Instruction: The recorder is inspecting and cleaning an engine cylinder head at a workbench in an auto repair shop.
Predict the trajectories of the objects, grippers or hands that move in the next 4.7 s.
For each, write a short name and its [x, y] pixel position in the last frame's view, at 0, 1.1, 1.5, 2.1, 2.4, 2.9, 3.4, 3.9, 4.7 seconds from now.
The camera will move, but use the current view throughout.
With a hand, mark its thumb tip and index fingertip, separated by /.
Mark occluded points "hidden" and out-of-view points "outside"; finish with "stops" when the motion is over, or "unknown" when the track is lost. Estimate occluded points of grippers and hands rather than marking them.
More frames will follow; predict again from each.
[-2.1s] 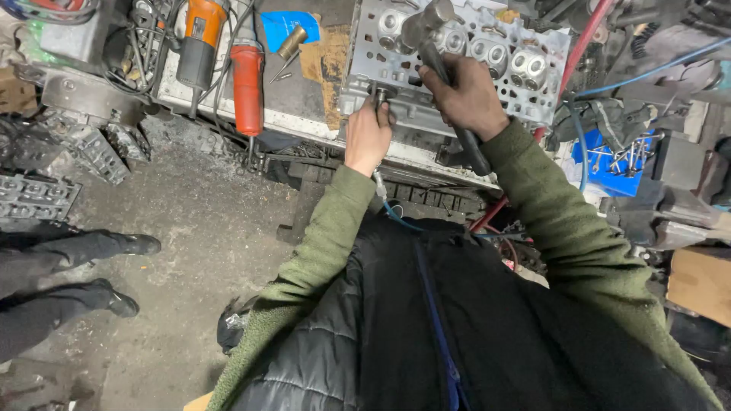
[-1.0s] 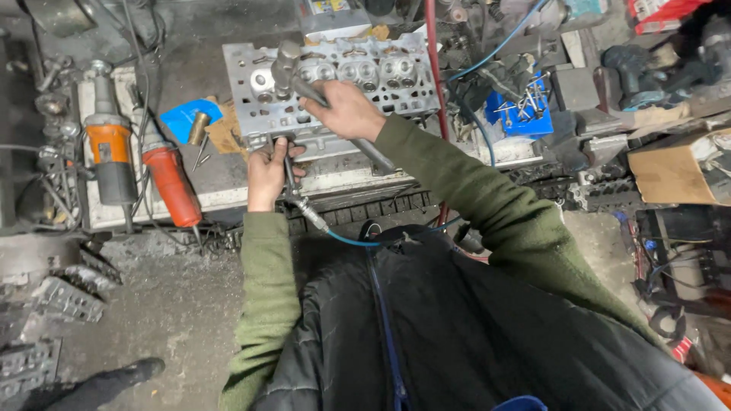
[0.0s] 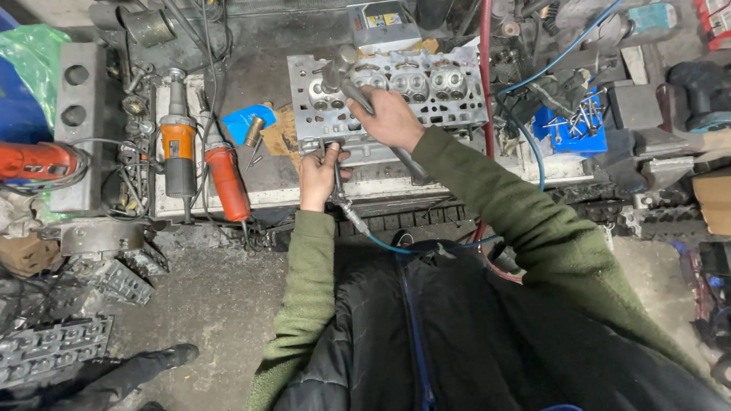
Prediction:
hammer with dark handle: [368, 108] [464, 141] [635, 176] hidden hidden hidden hidden [519, 136] hidden
vacuum tester probe with blue hose: [340, 194] [343, 189] [400, 226] [525, 124] [525, 115] [515, 117] [505, 120] [494, 122] hidden
small tester adapter pad: hidden hidden [382, 198] [510, 115] [501, 107] [510, 141] [519, 179] [530, 219] [465, 245]
left hand: [337, 143]/[342, 152] [339, 143]/[345, 148] [389, 202]/[393, 211] [513, 130]/[505, 133] [508, 114]/[484, 103] [501, 126]/[502, 124] unknown
right hand: [352, 102]/[360, 102] [446, 138]/[442, 147] [640, 150]/[625, 156] [516, 134]/[526, 130] [514, 124]/[521, 121] outside outside [538, 221]/[545, 218] [507, 275]/[517, 272]

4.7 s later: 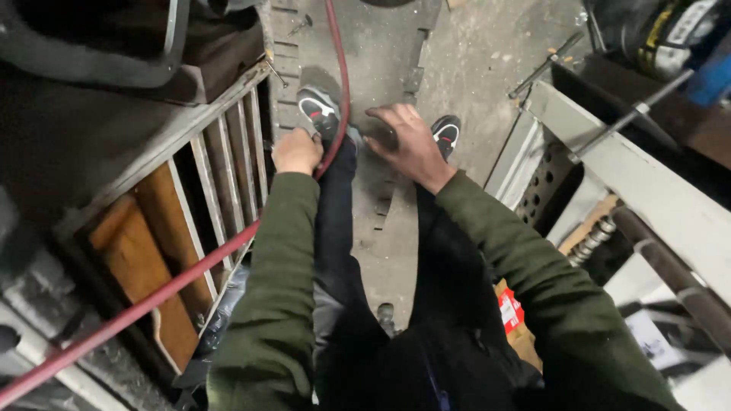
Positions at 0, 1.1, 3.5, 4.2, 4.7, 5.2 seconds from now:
small tester adapter pad: [313, 137] hidden hidden [319, 246] outside hidden
left hand: [318, 135]/[304, 143] [295, 80]/[290, 80] [356, 119]/[348, 120] [313, 272]/[303, 257] outside outside

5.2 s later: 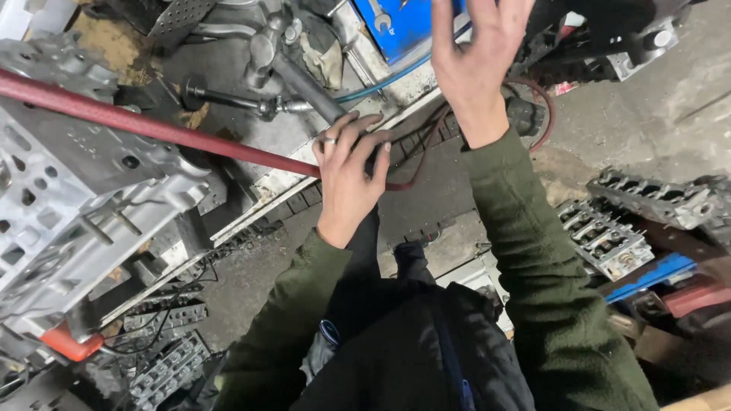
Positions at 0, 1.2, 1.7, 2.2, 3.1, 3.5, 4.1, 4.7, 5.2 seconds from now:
small tester adapter pad: hidden [494, 310] [491, 212] hidden hidden hidden hidden outside hidden
left hand: [385, 147]/[384, 136] outside [519, 195]/[521, 190] [475, 160]/[483, 150] [478, 153]/[484, 149] [478, 157]/[485, 152] [525, 194]/[510, 192] outside unknown

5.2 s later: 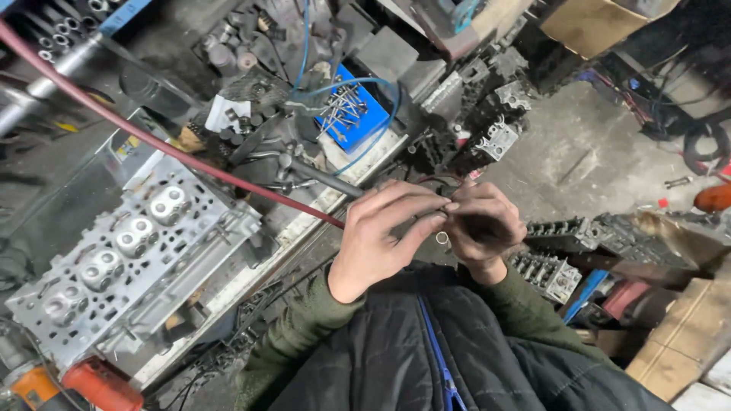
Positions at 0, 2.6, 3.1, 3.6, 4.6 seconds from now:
small tester adapter pad: [463, 217] outside outside outside hidden
right hand: [445, 213]/[458, 205] outside outside outside [373, 117]/[377, 87]

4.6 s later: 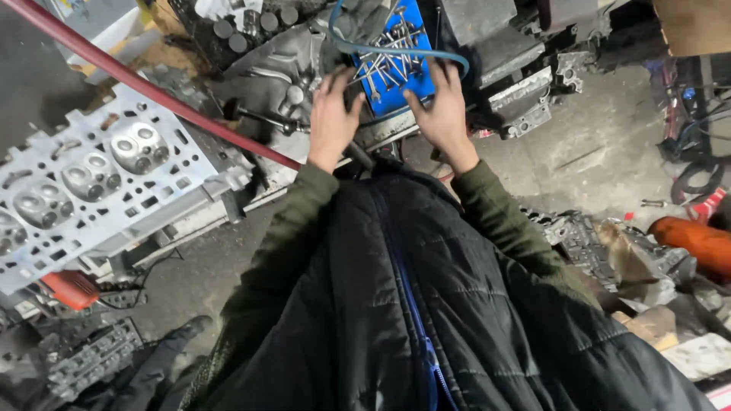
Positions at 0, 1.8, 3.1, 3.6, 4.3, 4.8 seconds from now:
vacuum tester probe with blue hose: [272, 119] hidden [266, 4] outside hidden hidden
right hand: [410, 90]/[431, 55] outside [671, 34]/[648, 26] [342, 60]/[327, 57] unknown

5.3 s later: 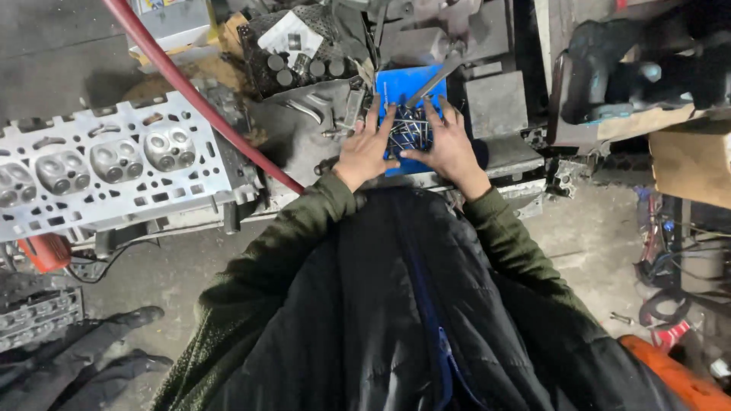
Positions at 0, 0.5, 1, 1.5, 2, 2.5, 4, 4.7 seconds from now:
bunch of engine valves: [409, 129] [404, 133] [405, 136] [432, 133] [433, 143] [425, 145] [508, 223] [517, 229]
left hand: [398, 169]/[391, 111] [384, 151]/[391, 110] [390, 133]/[399, 97] [390, 126]/[374, 121] [396, 153]/[381, 146] [416, 135]/[413, 132] [458, 133]/[450, 119] [441, 134]/[439, 119]
right hand: [405, 155]/[425, 102] [404, 160]/[418, 106] [424, 144]/[409, 111] [435, 141]/[430, 120] [425, 152]/[432, 136] [418, 158]/[428, 138] [490, 216]/[497, 218] [498, 226]/[505, 228]

